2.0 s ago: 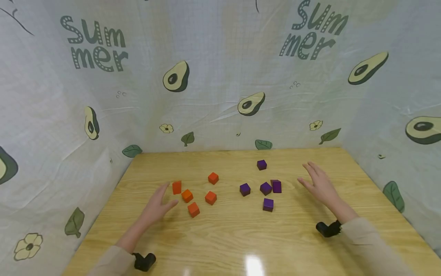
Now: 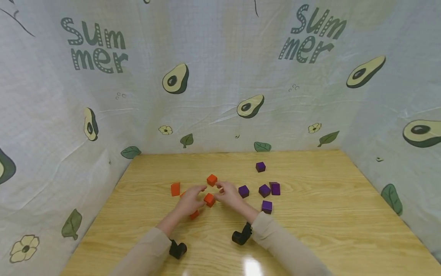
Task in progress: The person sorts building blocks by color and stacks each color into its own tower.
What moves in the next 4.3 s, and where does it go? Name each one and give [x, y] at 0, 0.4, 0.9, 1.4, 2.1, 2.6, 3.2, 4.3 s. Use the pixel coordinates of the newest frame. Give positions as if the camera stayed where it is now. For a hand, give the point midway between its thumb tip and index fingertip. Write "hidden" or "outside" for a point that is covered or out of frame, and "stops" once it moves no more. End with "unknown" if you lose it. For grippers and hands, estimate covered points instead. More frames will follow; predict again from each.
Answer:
left hand: [206, 197] [205, 200] [207, 203] [208, 202] [212, 206] [215, 209] [216, 208] [194, 207]
right hand: [214, 193] [211, 200] [209, 204] [209, 204] [212, 207] [217, 208] stops

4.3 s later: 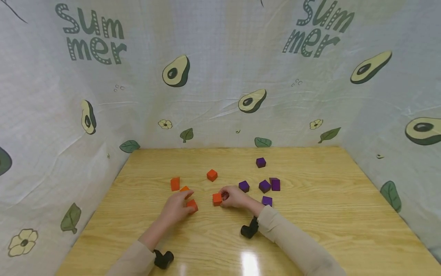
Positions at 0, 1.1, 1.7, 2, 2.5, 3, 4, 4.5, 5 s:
red-orange cube: [192, 205] [199, 202] [208, 200] stops
left hand: [194, 202] [200, 202] [208, 197] [210, 197] [209, 201] [209, 202] [210, 201] [210, 201] [201, 188]

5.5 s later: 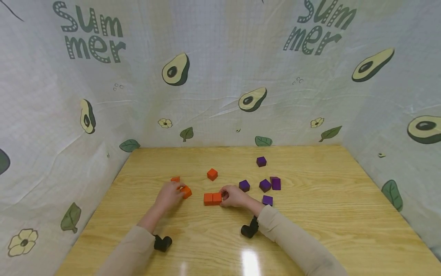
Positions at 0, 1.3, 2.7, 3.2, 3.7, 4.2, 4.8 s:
bright orange cube: [186, 192] [193, 189] [207, 194] [209, 193] [214, 194] stops
left hand: [184, 191] [193, 192] [207, 196] [209, 196] [214, 197] stops

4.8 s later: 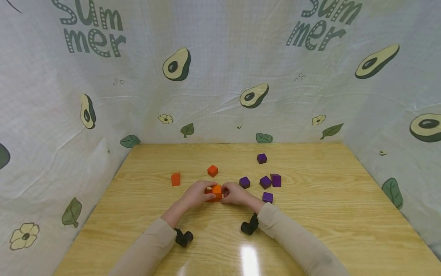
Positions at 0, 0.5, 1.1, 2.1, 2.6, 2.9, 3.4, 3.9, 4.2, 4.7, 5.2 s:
left hand: [217, 192] [217, 192] [211, 191] [216, 192] [216, 192] [216, 192] [199, 179] [176, 178] [176, 179] [191, 169] [215, 172]

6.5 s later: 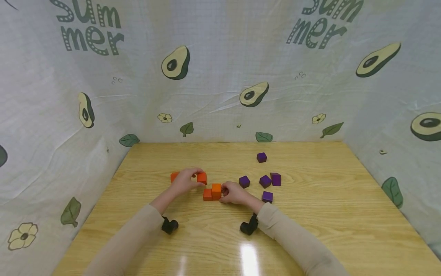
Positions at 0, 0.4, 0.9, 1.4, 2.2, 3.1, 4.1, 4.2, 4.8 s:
red-orange cube: [202, 179] [203, 185] [206, 188] stops
left hand: [205, 181] [207, 189] [209, 192] [211, 191] [208, 193] [208, 193] [209, 193] [209, 192] [174, 169]

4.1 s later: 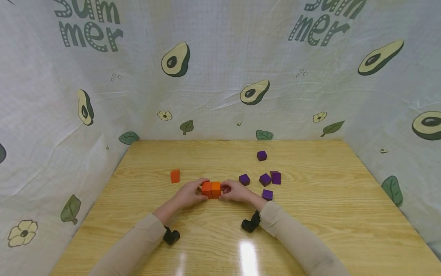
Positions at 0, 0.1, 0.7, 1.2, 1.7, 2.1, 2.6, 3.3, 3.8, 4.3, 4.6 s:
orange triangular block: [175, 176] [175, 176] [175, 176] [175, 175] [176, 172] [180, 172] [196, 167] [204, 170] [209, 177] stops
left hand: [209, 191] [208, 190] [174, 167] [173, 173] [174, 179] [178, 178] [193, 170] [201, 172] [208, 180] stops

